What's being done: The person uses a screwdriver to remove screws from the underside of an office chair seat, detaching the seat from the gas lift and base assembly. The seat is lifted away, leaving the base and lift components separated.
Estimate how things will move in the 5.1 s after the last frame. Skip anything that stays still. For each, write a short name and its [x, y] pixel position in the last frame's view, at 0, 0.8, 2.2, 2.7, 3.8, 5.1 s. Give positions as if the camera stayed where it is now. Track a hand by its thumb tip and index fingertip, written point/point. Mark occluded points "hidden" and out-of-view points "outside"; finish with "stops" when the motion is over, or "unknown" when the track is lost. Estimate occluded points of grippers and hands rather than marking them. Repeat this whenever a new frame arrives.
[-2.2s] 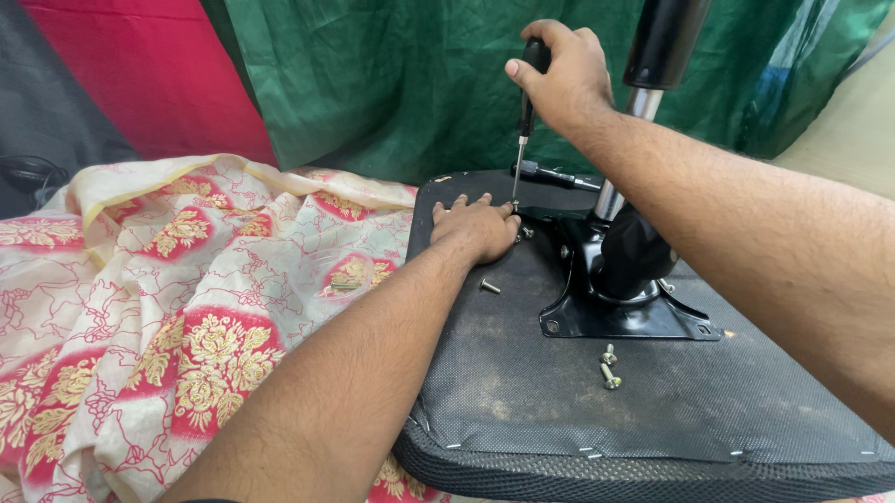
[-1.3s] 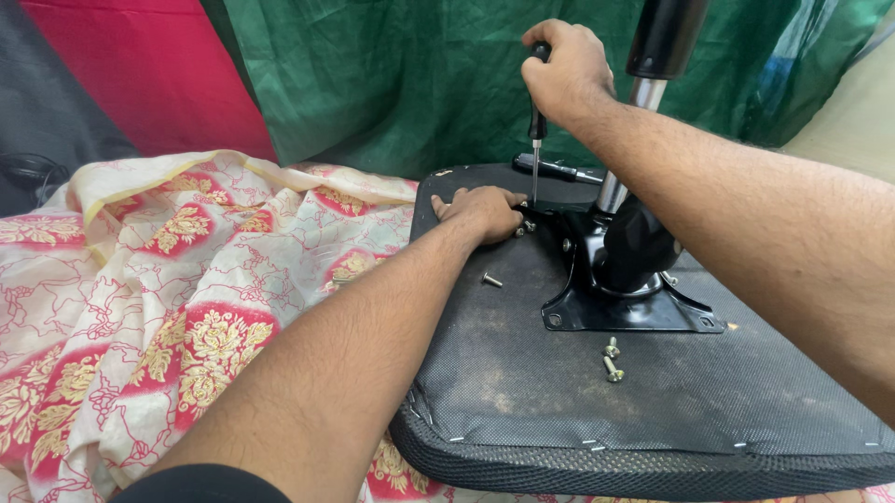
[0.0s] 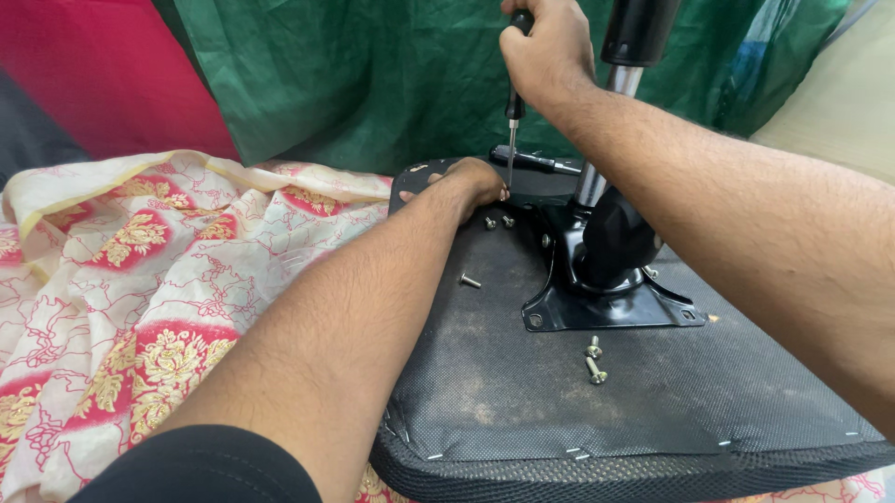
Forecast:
large black-handled screwdriver: [515, 102] [501, 70] [722, 124] [754, 129] [731, 122] [813, 164]
left hand: [505, 188]/[492, 192] [494, 192]/[490, 190] [521, 211]/[505, 198] [521, 213]/[506, 201] unknown
right hand: [516, 35]/[511, 13] outside/[528, 20] [724, 106]/[761, 36] [768, 101]/[813, 38] [721, 105]/[780, 42] [859, 148]/outside

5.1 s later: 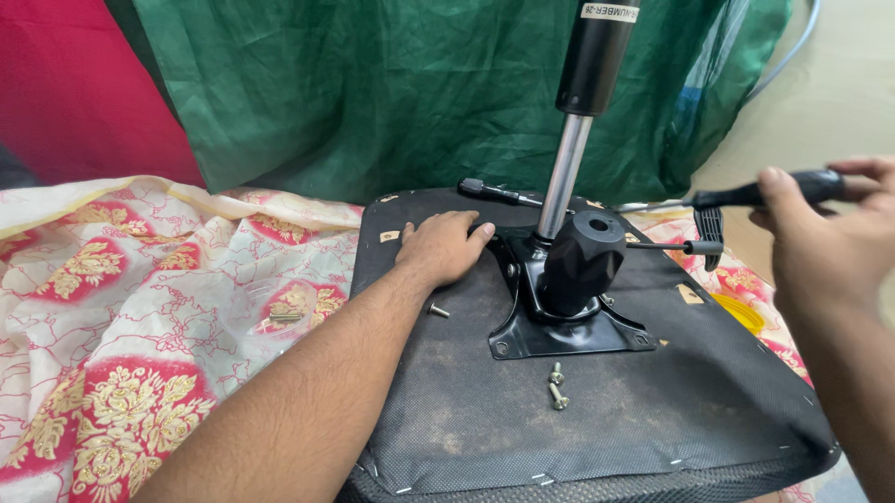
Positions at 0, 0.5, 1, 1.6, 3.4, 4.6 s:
large black-handled screwdriver: [734, 197] [774, 338] [683, 325] [622, 259] stops
gas lift with black mounting plate: [545, 235] [545, 235] [545, 235] [541, 240] [278, 138] [109, 234]
left hand: [488, 227]/[471, 215] [485, 227]/[468, 215] [485, 226]/[471, 214] [458, 210]/[460, 210] [221, 162]/[268, 157] [79, 271]/[137, 265]
right hand: [770, 184]/[832, 174] [821, 338]/[881, 344] [674, 343]/[712, 320] [537, 109]/[551, 111] [237, 1]/[255, 19] [14, 120]/[51, 97]

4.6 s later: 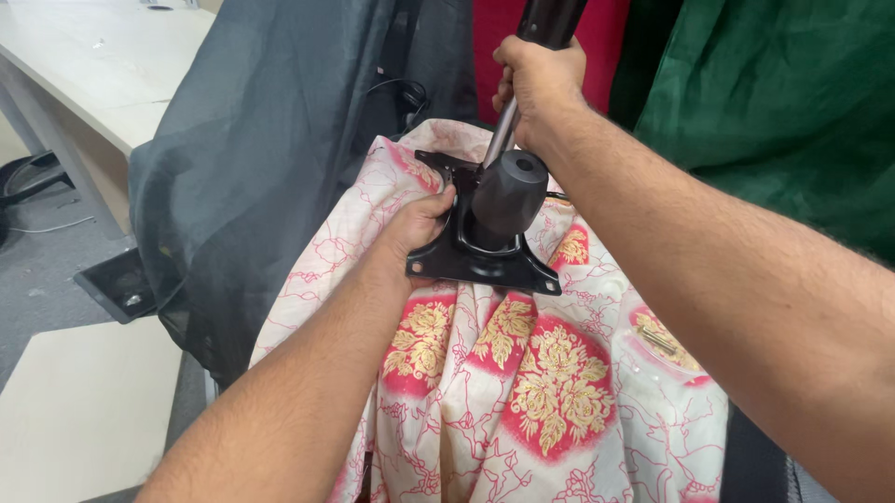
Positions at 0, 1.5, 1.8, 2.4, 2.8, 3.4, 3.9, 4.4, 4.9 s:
gas lift with black mounting plate: [489, 170] [503, 216] stops
left hand: [455, 189]/[489, 204] [789, 120]/[820, 90] outside outside outside/[894, 338] outside/[887, 339] stops
right hand: [499, 56]/[530, 42] outside outside outside outside outside outside outside outside

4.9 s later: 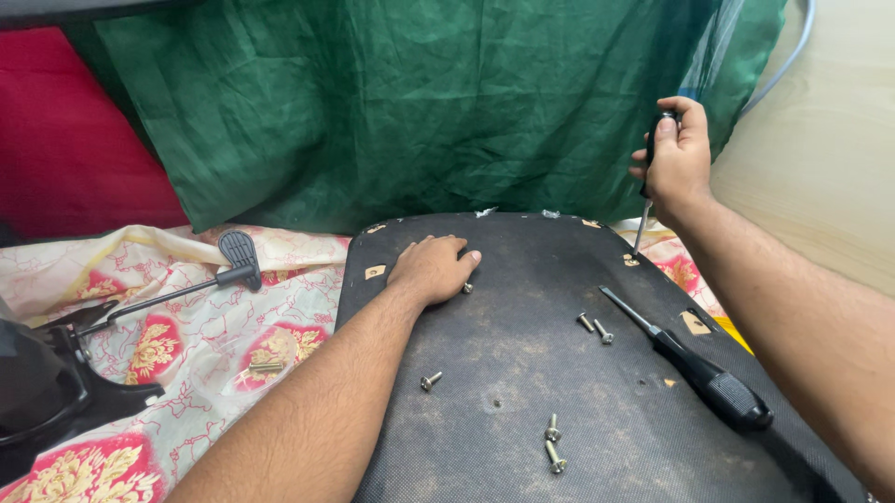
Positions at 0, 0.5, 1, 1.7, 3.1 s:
small black-handled screwdriver: [650, 184] [662, 185] [666, 180] [665, 186] [672, 191]
right hand: [664, 122]/[659, 106] [665, 117]/[681, 116] [683, 116]/[679, 112] [688, 123]/[681, 117] [681, 131]/[698, 128]

